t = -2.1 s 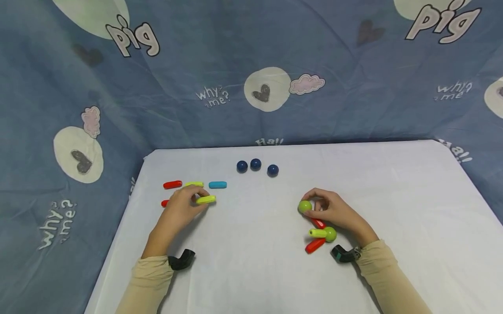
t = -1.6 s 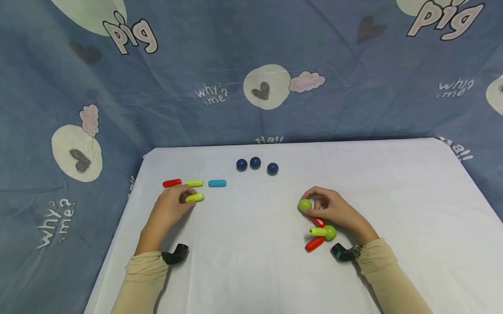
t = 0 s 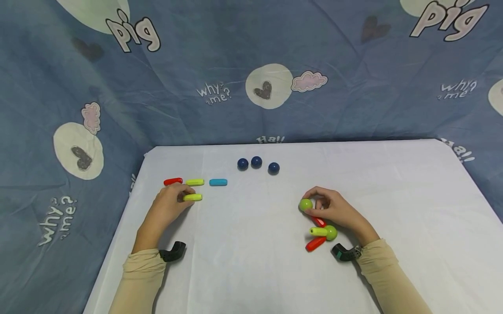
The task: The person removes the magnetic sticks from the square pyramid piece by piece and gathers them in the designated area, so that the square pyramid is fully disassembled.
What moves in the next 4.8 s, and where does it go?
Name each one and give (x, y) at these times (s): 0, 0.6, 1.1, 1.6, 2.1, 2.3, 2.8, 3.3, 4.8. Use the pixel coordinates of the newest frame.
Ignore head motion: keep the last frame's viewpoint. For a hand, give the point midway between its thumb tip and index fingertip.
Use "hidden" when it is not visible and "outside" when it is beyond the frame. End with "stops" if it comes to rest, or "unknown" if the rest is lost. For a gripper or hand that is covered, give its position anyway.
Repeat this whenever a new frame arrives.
yellow-green magnetic stick: (318, 232) (318, 232) (316, 232) (310, 233) (309, 234) (308, 235) (293, 219) (292, 220) (259, 202)
green magnetic ball: (306, 205) (306, 205) (306, 204) (302, 206) (300, 207) (300, 207) (279, 200) stops
green magnetic ball: (332, 233) (332, 233) (329, 233) (322, 236) (322, 237) (321, 238) (307, 219) stops
red magnetic stick: (318, 221) (318, 221) (316, 220) (311, 221) (311, 222) (310, 222) (293, 209) stops
red magnetic stick: (316, 244) (316, 244) (313, 243) (305, 245) (305, 246) (304, 247) (295, 233) stops
left hand: (187, 198) (186, 197) (202, 193) (248, 213) (291, 229) (301, 234) (285, 220) (285, 222) (251, 202)
right hand: (297, 205) (297, 205) (297, 205) (296, 204) (296, 205) (297, 205) (297, 211) (298, 217) (297, 215)

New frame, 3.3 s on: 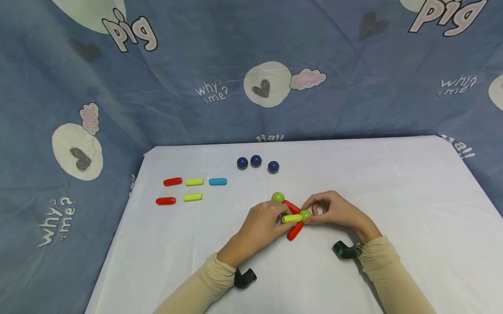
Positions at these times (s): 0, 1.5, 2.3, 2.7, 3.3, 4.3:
yellow-green magnetic stick: (292, 218) (259, 201) (218, 195) (217, 194) (220, 194) hidden
left hand: (285, 221) (250, 201) (210, 196) (207, 196) (210, 195) (239, 202)

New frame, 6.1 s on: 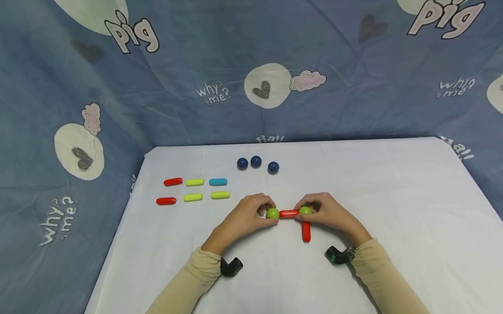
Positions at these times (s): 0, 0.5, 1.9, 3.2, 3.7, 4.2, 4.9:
green magnetic ball: (273, 214) (256, 204) (261, 175) stops
left hand: (269, 215) (253, 205) (256, 174) stops

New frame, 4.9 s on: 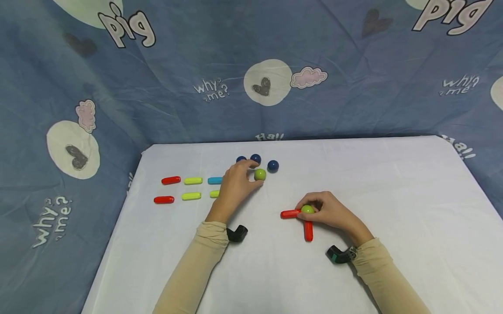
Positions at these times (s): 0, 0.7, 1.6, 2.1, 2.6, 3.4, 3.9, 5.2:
red magnetic stick: (291, 214) (290, 212) (288, 213) (277, 209) (276, 205) (270, 206) (225, 211) (164, 218)
left hand: (253, 173) (277, 193) (283, 215) (272, 211) (272, 207) (265, 208) (222, 214) (161, 223)

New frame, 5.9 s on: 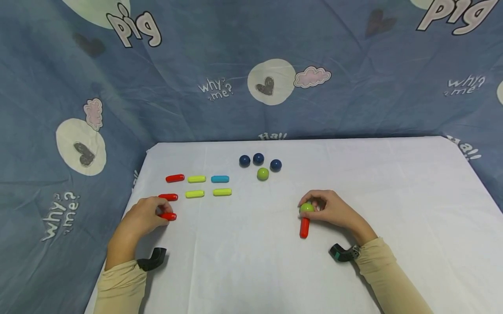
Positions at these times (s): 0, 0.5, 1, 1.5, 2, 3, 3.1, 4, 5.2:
red magnetic stick: (304, 228) (304, 227) (296, 221) (287, 213) (286, 213) (285, 213) (285, 213) (240, 209) (192, 212)
left hand: (164, 221) (166, 217) (183, 209) (238, 215) (279, 215) (279, 214) (277, 214) (234, 210) (185, 215)

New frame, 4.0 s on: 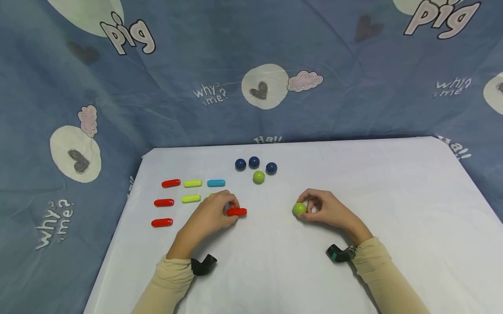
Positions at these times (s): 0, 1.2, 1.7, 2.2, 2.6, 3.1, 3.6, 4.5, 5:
green magnetic ball: (299, 209) (299, 209) (298, 209) (297, 208) (286, 190) (277, 180) stops
red magnetic stick: (237, 212) (188, 216) stops
left hand: (230, 213) (181, 219) (188, 214) (238, 224) (242, 228) stops
right hand: (291, 209) (291, 209) (290, 209) (289, 208) (278, 190) (269, 180) stops

